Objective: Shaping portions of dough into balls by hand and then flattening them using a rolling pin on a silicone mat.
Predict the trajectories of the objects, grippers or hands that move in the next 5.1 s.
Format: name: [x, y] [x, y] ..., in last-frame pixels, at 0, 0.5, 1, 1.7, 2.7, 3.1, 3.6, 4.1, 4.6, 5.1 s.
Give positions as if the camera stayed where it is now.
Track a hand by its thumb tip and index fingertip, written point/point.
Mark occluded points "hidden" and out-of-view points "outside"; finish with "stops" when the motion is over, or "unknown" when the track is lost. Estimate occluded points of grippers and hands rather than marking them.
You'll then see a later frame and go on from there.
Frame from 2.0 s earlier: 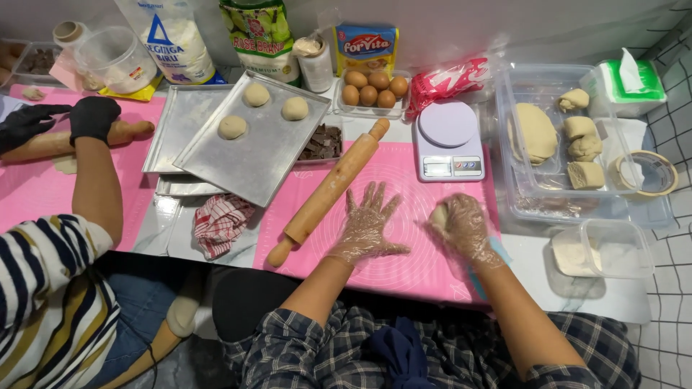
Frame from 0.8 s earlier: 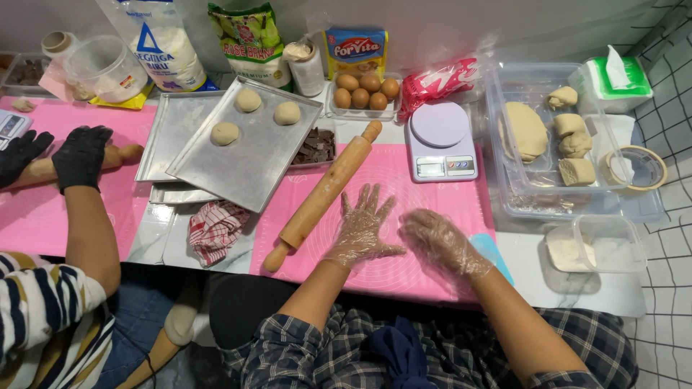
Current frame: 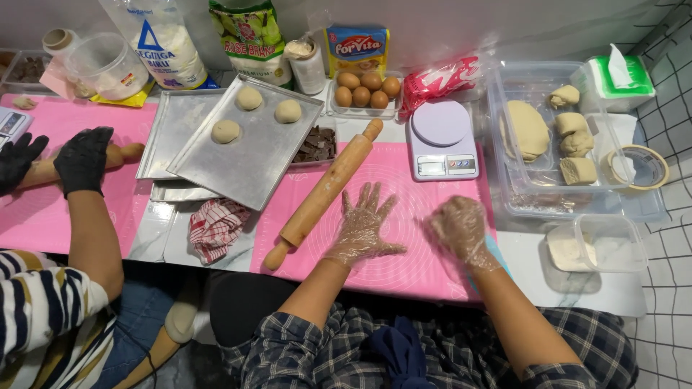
round dough ball: [444, 224] [440, 225] [435, 227] [436, 226] [429, 229] [440, 225] [441, 223] [441, 221] [437, 220] [431, 220]
right hand: [422, 230]/[429, 217] [421, 221]/[431, 210] [418, 229]/[417, 218] [429, 223]/[430, 223] [416, 233]/[416, 218] [416, 237]/[428, 227] [427, 227]/[438, 217] [425, 222]/[434, 212] [417, 224]/[417, 214] [410, 207]/[414, 201]

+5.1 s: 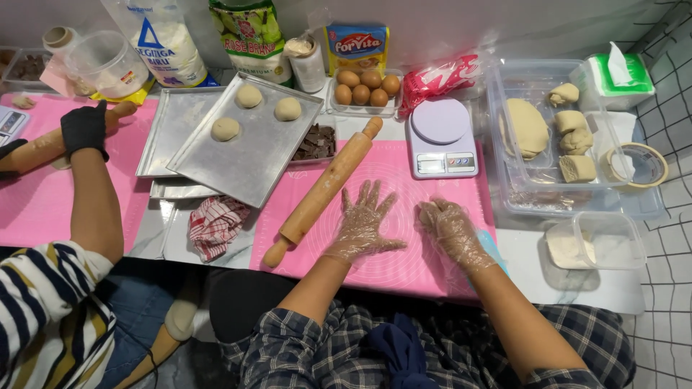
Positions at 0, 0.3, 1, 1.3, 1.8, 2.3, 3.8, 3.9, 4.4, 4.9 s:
round dough ball: [430, 217] [428, 219] [409, 216] [405, 214] [403, 210] [409, 217] [406, 213] [406, 212] [408, 211] [400, 212]
left hand: [408, 251]/[395, 197] [402, 223]/[400, 196] [400, 203]/[408, 192] [392, 210]/[400, 196] [385, 205]/[397, 194] [392, 203]/[405, 196] [392, 204]/[405, 196] [390, 205]/[402, 198] [394, 208]/[403, 195] [399, 206]/[394, 195]
right hand: [409, 204]/[414, 198] [414, 236]/[419, 214] [394, 237]/[406, 197] [393, 228]/[402, 197] [397, 219]/[408, 195] [408, 231]/[410, 202] [401, 225]/[404, 205] [404, 222]/[409, 201] [396, 230]/[408, 194] [411, 223]/[410, 219]

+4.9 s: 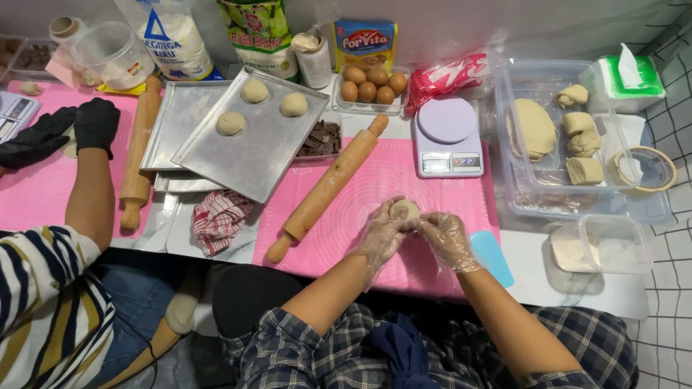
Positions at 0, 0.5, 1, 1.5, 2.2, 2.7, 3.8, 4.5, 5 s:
round dough ball: [404, 212] [323, 140] [271, 130] stops
left hand: [404, 206]/[399, 195] [328, 141]/[315, 131] [286, 135]/[276, 119] [284, 147]/[262, 115] [281, 150]/[273, 124] [348, 173]/[345, 144] [379, 210]/[379, 183] [381, 217]/[379, 188] [378, 217]/[379, 187]
right hand: [415, 224]/[414, 219] [415, 214]/[416, 212] [414, 216]/[415, 212] [413, 215]/[414, 212] [414, 215]/[415, 212] [429, 205]/[427, 192] [577, 141]/[588, 143] [411, 216]/[413, 216] [388, 196]/[400, 171]

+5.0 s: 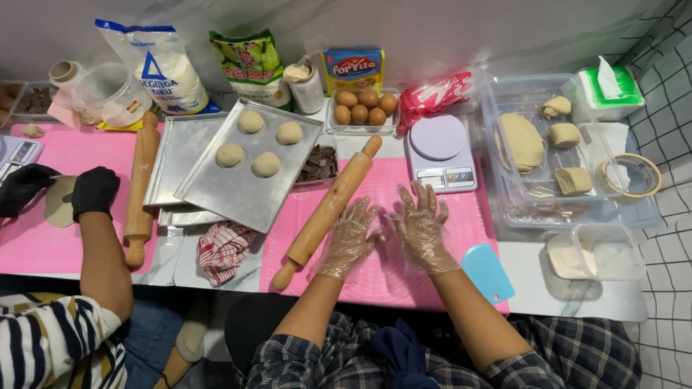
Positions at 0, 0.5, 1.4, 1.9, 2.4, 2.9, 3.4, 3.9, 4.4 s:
cut dough portion: hidden [406, 244] [421, 253] stops
wooden rolling pin: [329, 211] [329, 211] [380, 243] [380, 252] [383, 262] [383, 227] [384, 241] [386, 253] [382, 253]
left hand: [379, 236]/[379, 206] [371, 238]/[377, 218] [375, 267]/[376, 236] [385, 238]/[364, 251] [383, 258]/[369, 248] [380, 216]/[366, 220] [387, 246]/[371, 235] [397, 277]/[386, 242] [395, 255]/[374, 245]
right hand: [388, 216]/[398, 191] [392, 212]/[410, 181] [433, 230]/[449, 235] [428, 236]/[441, 243] [436, 259]/[445, 259] [433, 215]/[442, 218] [438, 229]/[450, 239] [429, 249]/[441, 247] [435, 240]/[443, 249]

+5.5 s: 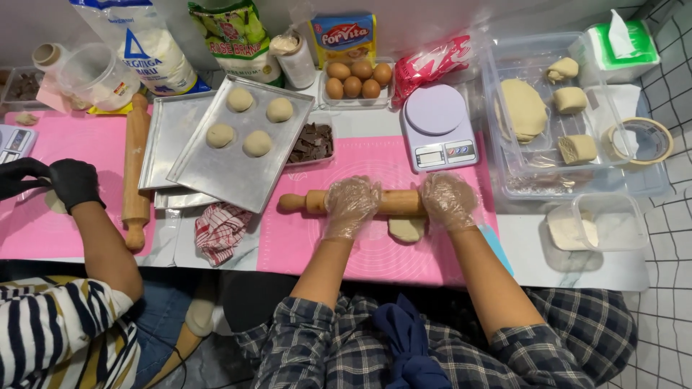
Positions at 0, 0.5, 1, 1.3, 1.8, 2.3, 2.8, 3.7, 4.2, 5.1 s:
cut dough portion: [407, 226] [407, 226] [403, 231] [415, 208] [400, 221] stops
wooden rolling pin: [376, 202] [377, 230] [365, 192] [359, 187] [377, 217] [382, 230] [380, 201] [378, 201] [382, 223] [382, 211]
left hand: [384, 191]/[366, 197] [366, 246]/[367, 214] [366, 215]/[350, 192] [360, 212]/[343, 183] [381, 236]/[370, 212] [392, 233]/[374, 221] [387, 190]/[377, 197] [387, 192]/[376, 202] [387, 228]/[378, 220] [392, 208]/[380, 205]
right hand: [419, 182]/[430, 186] [419, 245]/[429, 226] [405, 234]/[417, 208] [413, 214]/[414, 208] [434, 192]/[439, 192] [431, 224]/[439, 221] [426, 168]/[439, 174] [422, 174]/[432, 180] [432, 223]/[439, 213] [429, 200]/[436, 197]

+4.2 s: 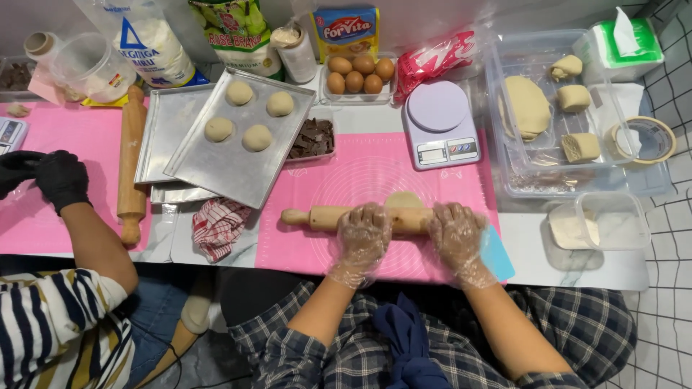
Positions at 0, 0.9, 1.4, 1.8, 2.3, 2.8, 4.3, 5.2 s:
cut dough portion: [403, 205] [403, 205] [403, 205] [401, 223] [425, 189] [413, 219] stops
wooden rolling pin: [383, 219] [383, 208] [384, 227] [365, 190] [352, 188] [375, 210] [387, 210] [381, 218]
left hand: [387, 225]/[379, 216] [393, 205]/[380, 202] [399, 236]/[384, 203] [371, 208]/[357, 183] [361, 208]/[347, 185] [387, 223]/[382, 208] [407, 210]/[384, 165] [404, 246]/[378, 186]
right hand: [433, 220]/[440, 210] [430, 196]/[437, 194] [434, 239]/[440, 220] [406, 217]/[417, 192] [427, 205]/[427, 194] [449, 185]/[457, 184] [430, 191]/[446, 157] [434, 204]/[449, 176]

